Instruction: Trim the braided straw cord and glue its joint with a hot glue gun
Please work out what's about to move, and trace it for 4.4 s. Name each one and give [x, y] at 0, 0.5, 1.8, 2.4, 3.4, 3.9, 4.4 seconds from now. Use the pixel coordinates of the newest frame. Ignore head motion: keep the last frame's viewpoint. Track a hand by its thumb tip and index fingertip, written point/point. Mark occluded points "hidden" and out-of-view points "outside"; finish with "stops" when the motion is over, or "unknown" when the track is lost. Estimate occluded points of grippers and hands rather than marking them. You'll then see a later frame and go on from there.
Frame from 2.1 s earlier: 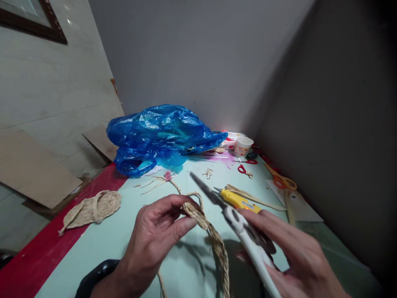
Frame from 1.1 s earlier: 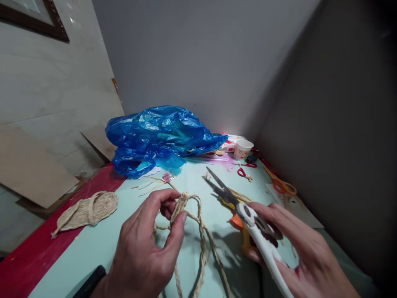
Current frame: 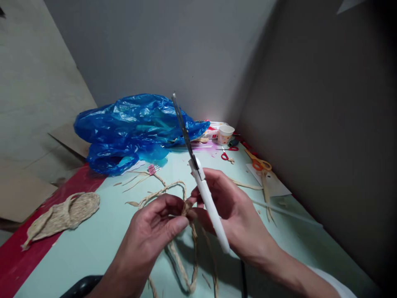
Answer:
white-handled scissors: [200, 175] [193, 211] [191, 210] [243, 161] [250, 181] stops
braided straw cord: [187, 212] [161, 193] [162, 187] [173, 201] [153, 196] [161, 207] [183, 205]
left hand: [190, 212]/[186, 208] [164, 199]/[156, 181] [168, 196]/[164, 192] [167, 189]/[169, 191] [139, 174]/[139, 155] [160, 187]/[164, 166] [184, 207]/[183, 210]
right hand: [186, 212]/[193, 178] [208, 233]/[200, 196] [217, 227]/[202, 199] [239, 181]/[238, 166] [180, 218]/[175, 225] [158, 189]/[155, 189] [189, 181]/[195, 165]

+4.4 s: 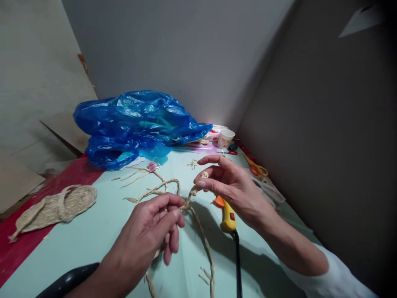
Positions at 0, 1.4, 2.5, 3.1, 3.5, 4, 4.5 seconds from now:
left hand: [188, 206]/[187, 209] [180, 212]/[185, 223] [179, 216]/[181, 230] [185, 208]/[187, 207] [186, 207]/[183, 231] [186, 205]/[184, 226] [186, 206]/[186, 224]
right hand: [196, 180]/[201, 165] [197, 201]/[198, 189] [194, 209]/[194, 198] [198, 193]/[202, 186] [199, 189]/[205, 181] [202, 186]/[212, 176] [202, 183]/[204, 170]

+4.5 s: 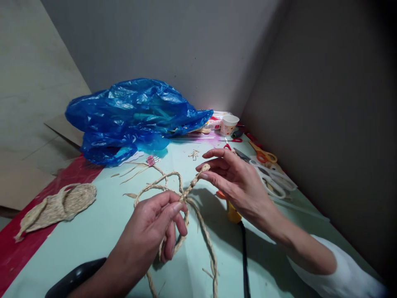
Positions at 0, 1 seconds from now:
braided straw cord: [185, 196] [172, 177]
yellow hot glue gun: [232, 209] [227, 184]
left hand: [185, 200]/[185, 219] [164, 179]/[167, 177]
right hand: [200, 175]/[203, 161] [226, 198]/[234, 190]

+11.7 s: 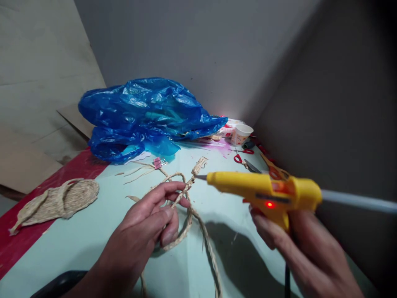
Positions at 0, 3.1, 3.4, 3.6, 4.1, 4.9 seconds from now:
braided straw cord: [185, 192] [182, 220] [182, 221] [181, 222] [205, 238] [210, 233]
yellow hot glue gun: [268, 193] [238, 199] stops
left hand: [180, 204]/[180, 188] [183, 197]/[179, 217] [183, 198]/[180, 213] [183, 199]/[179, 213] [207, 232]/[208, 243] [192, 237]/[203, 228]

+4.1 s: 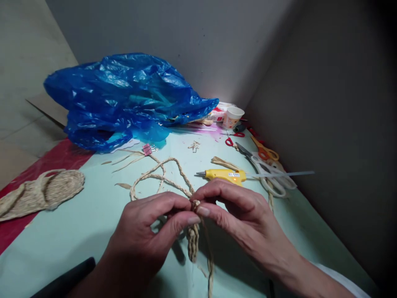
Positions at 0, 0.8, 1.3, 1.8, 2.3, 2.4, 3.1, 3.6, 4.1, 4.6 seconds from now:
braided straw cord: [195, 214] [200, 208] [204, 209] [214, 215] [245, 254] [250, 261] [224, 247] [225, 242] [229, 240] [223, 244]
left hand: [197, 208]/[199, 218] [183, 215]/[194, 205] [188, 219]/[195, 199] [204, 239]/[214, 217] [215, 240]/[233, 246] [212, 240]/[232, 252] [214, 247]/[219, 220] [196, 246]/[204, 223] [204, 249]/[218, 226] [200, 247]/[211, 227]
right hand: [195, 205]/[193, 208] [225, 194]/[223, 186] [225, 206]/[225, 194] [229, 214]/[226, 199] unknown

